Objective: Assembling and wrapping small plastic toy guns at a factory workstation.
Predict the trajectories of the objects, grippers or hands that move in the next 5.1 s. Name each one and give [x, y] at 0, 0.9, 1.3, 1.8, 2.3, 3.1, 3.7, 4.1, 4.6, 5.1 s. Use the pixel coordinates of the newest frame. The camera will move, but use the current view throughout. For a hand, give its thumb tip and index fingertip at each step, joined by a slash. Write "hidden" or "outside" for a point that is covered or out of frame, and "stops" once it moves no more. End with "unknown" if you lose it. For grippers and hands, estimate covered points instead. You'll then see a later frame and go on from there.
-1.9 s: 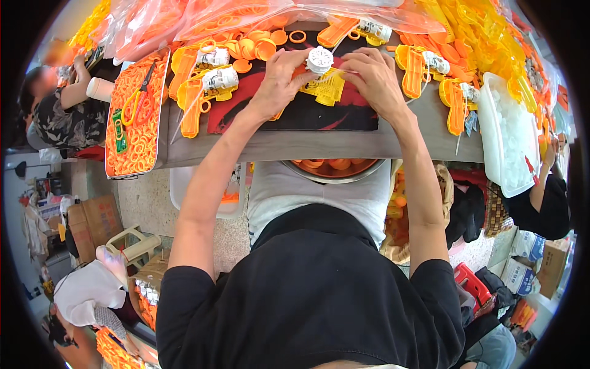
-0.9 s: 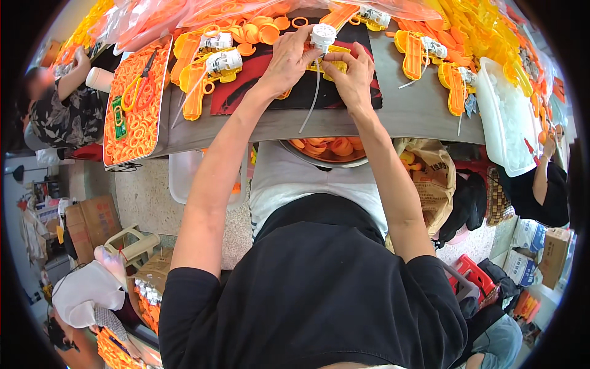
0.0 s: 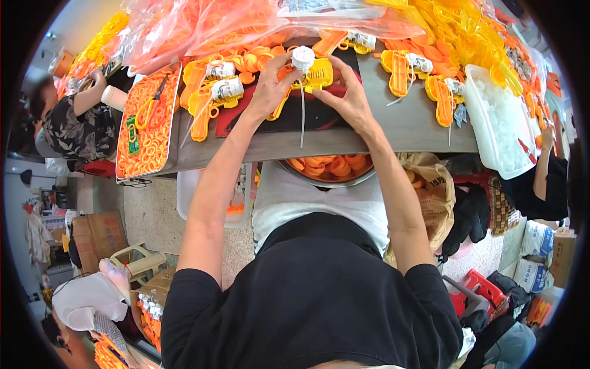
yellow toy gun shell with orange grip: [309, 77] [302, 85] [307, 87] [297, 87] [301, 87] [296, 83] [299, 89] [307, 85] [301, 87] [297, 81]
white motor unit with tube: [302, 58] [324, 69] [329, 71] [314, 82] [317, 84] [318, 84] [323, 84] [333, 81] [327, 80] [324, 79]
left hand: [302, 73]/[295, 54] [311, 74]/[320, 58] [314, 76]/[323, 63] [296, 71]/[297, 63] [308, 92]/[301, 87] [301, 93]/[311, 80] [245, 83]/[248, 79] [176, 72]/[173, 67] [198, 75]/[201, 70] [318, 100]/[318, 96]
right hand: [316, 93]/[329, 57] [320, 90]/[335, 58] [322, 88]/[339, 57] [323, 105]/[319, 78] [325, 107]/[319, 80] [320, 95]/[319, 78] [328, 94]/[330, 79] [335, 88]/[337, 75] [334, 83]/[338, 70] [328, 104]/[334, 96]

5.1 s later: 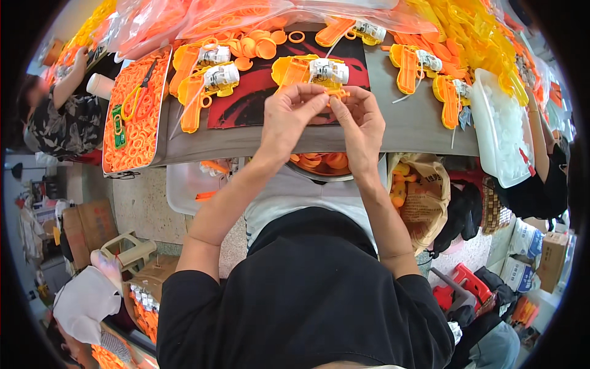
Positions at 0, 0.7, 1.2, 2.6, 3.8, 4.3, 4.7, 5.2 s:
yellow toy gun shell with orange grip: [301, 72] [301, 73] [301, 75] [305, 79] [304, 24] [292, 28] stops
white motor unit with tube: [329, 72] [329, 72] [328, 71] [330, 74] [322, 20] stops
orange ring trigger: [332, 93] [299, 90] hidden [314, 101] [310, 36] stops
orange ring trigger: [343, 94] [352, 105] [350, 111] hidden hidden hidden hidden hidden
left hand: [322, 95]/[322, 90] [300, 91]/[295, 84] [296, 77]/[290, 69] [319, 94]/[300, 57] [309, 30]/[310, 12] outside outside outside
right hand: [333, 100]/[339, 91] [359, 104]/[355, 88] [352, 114]/[350, 102] [335, 95]/[332, 81] [334, 35]/[340, 27] [339, 35]/[345, 29] [340, 34]/[344, 28] [335, 38]/[341, 32]

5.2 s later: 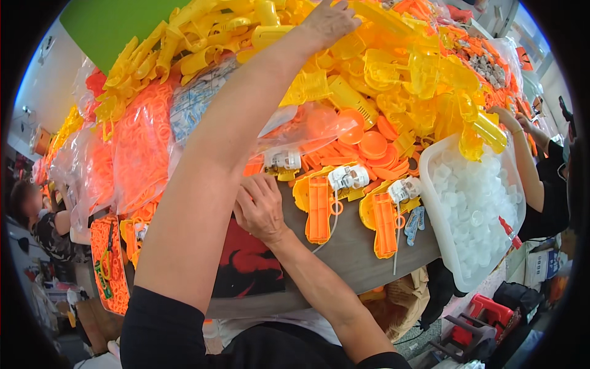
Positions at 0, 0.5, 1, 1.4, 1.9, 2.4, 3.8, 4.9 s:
yellow toy gun shell: [383, 20] [211, 161] [192, 251] [192, 248] [192, 248] [192, 248] [192, 248] [209, 247]
white motor unit with tube: hidden hidden hidden hidden hidden [186, 293] [182, 337] [249, 257]
orange grip battery box: hidden hidden hidden hidden hidden hidden [185, 368] [267, 281]
left hand: [345, 22]/[348, 20] [177, 142]/[173, 130] [211, 280]/[201, 267] [207, 302]/[207, 301] [216, 286]/[208, 277] [192, 296]/[178, 290] [170, 325]/[179, 317] [205, 248]/[192, 230]
right hand: [234, 193]/[235, 188] [246, 172]/[247, 170] [251, 164]/[253, 161] [243, 184]/[246, 174] [250, 262]/[250, 253] [250, 262]/[250, 254] [181, 341]/[176, 342] [225, 248]/[229, 239]

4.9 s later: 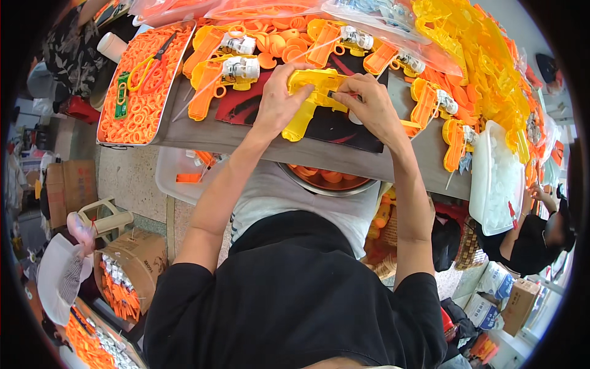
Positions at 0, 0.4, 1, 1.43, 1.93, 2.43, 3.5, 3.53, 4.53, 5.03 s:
yellow toy gun shell: [315, 89] [327, 88] [344, 88] [328, 85] [321, 81] [326, 82] stops
white motor unit with tube: [356, 114] [360, 118] [362, 118] [360, 105] [351, 88] [358, 97] [364, 103] [364, 103] [355, 98] hidden
orange grip battery box: [408, 127] [415, 130] [418, 132] [377, 124] [377, 124] [395, 93] [305, 103] [308, 106] [311, 87] [311, 92]
left hand: [314, 87]/[307, 65] [316, 86]/[325, 68] [325, 88]/[343, 71] [316, 82]/[318, 70] [326, 89]/[318, 87] [331, 94]/[332, 88] [303, 78]/[299, 68] [310, 84]/[301, 67] [312, 98]/[315, 70] [311, 106]/[313, 77]
right hand: [338, 95]/[342, 91] [345, 105]/[348, 105] [348, 101]/[356, 101] [327, 94]/[343, 86] [377, 106]/[384, 78] [400, 98]/[397, 90] [317, 131]/[303, 117] [326, 122]/[316, 109] [352, 131]/[343, 124] [341, 83]/[344, 81]

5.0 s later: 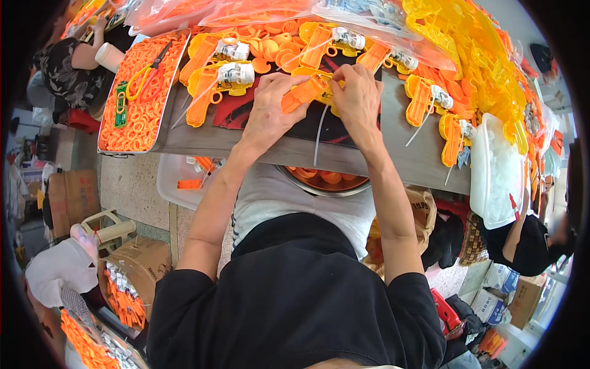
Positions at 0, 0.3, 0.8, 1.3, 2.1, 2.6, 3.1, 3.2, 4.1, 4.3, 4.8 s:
yellow toy gun shell: [320, 87] [320, 88] [318, 89] [323, 93] [334, 106] [333, 103] [327, 103] [326, 105] [322, 103] [323, 103] [329, 105]
white motor unit with tube: hidden hidden hidden [352, 110] [361, 102] [329, 77] [344, 91] [344, 94] [338, 85] stops
orange grip battery box: [302, 94] [303, 97] [305, 96] [303, 94] [313, 112] [300, 127] stops
left hand: [304, 108]/[305, 80] [306, 106]/[306, 88] [307, 108]/[308, 92] [308, 105]/[307, 89] [327, 96]/[335, 79] [331, 94]/[330, 71] [332, 98]/[343, 73] [331, 101]/[345, 77] [328, 97]/[337, 74] stops
right hand: [333, 84]/[336, 82] [333, 85]/[332, 77] [330, 86]/[324, 77] [346, 92]/[342, 77] [360, 117]/[370, 97] [339, 109]/[346, 99] [326, 104]/[334, 96] [325, 105]/[335, 96] [325, 96]/[332, 91] [327, 95]/[334, 95] [331, 122]/[338, 94]

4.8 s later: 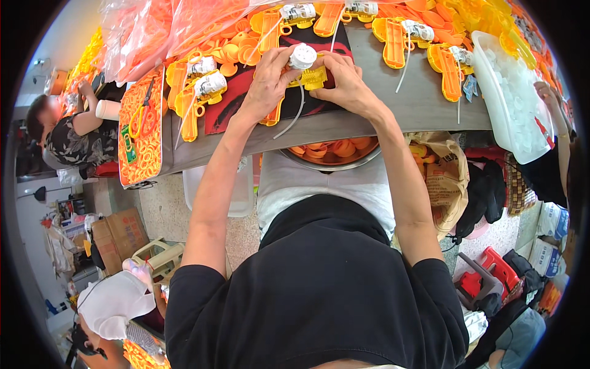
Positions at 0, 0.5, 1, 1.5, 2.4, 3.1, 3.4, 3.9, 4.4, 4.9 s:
yellow toy gun shell: [304, 78] [297, 76] [300, 78] [300, 76] [293, 72] stops
white motor unit with tube: [302, 56] [292, 53] [298, 53] [305, 57] [303, 52] [304, 50] [309, 51] [313, 67] stops
orange grip battery box: [273, 110] [273, 110] [273, 110] [273, 110] [270, 98] [262, 101] [263, 102] [279, 88] [278, 85] [277, 80]
left hand: [299, 72]/[298, 48] [297, 69]/[290, 52] [299, 68]/[292, 50] [301, 71]/[301, 47] [294, 64]/[299, 38] [294, 65]/[299, 44] [296, 63]/[301, 44] [287, 81]/[284, 62] [294, 77]/[286, 59] [305, 95]/[306, 85]
right hand: [313, 94]/[311, 65] [303, 69]/[305, 66] [303, 76]/[306, 70] [309, 85]/[305, 75] [309, 80]/[319, 35] [298, 79]/[316, 35] [305, 79]/[319, 36] [317, 100]/[311, 78] [321, 83]/[317, 55] [318, 80]/[316, 61]

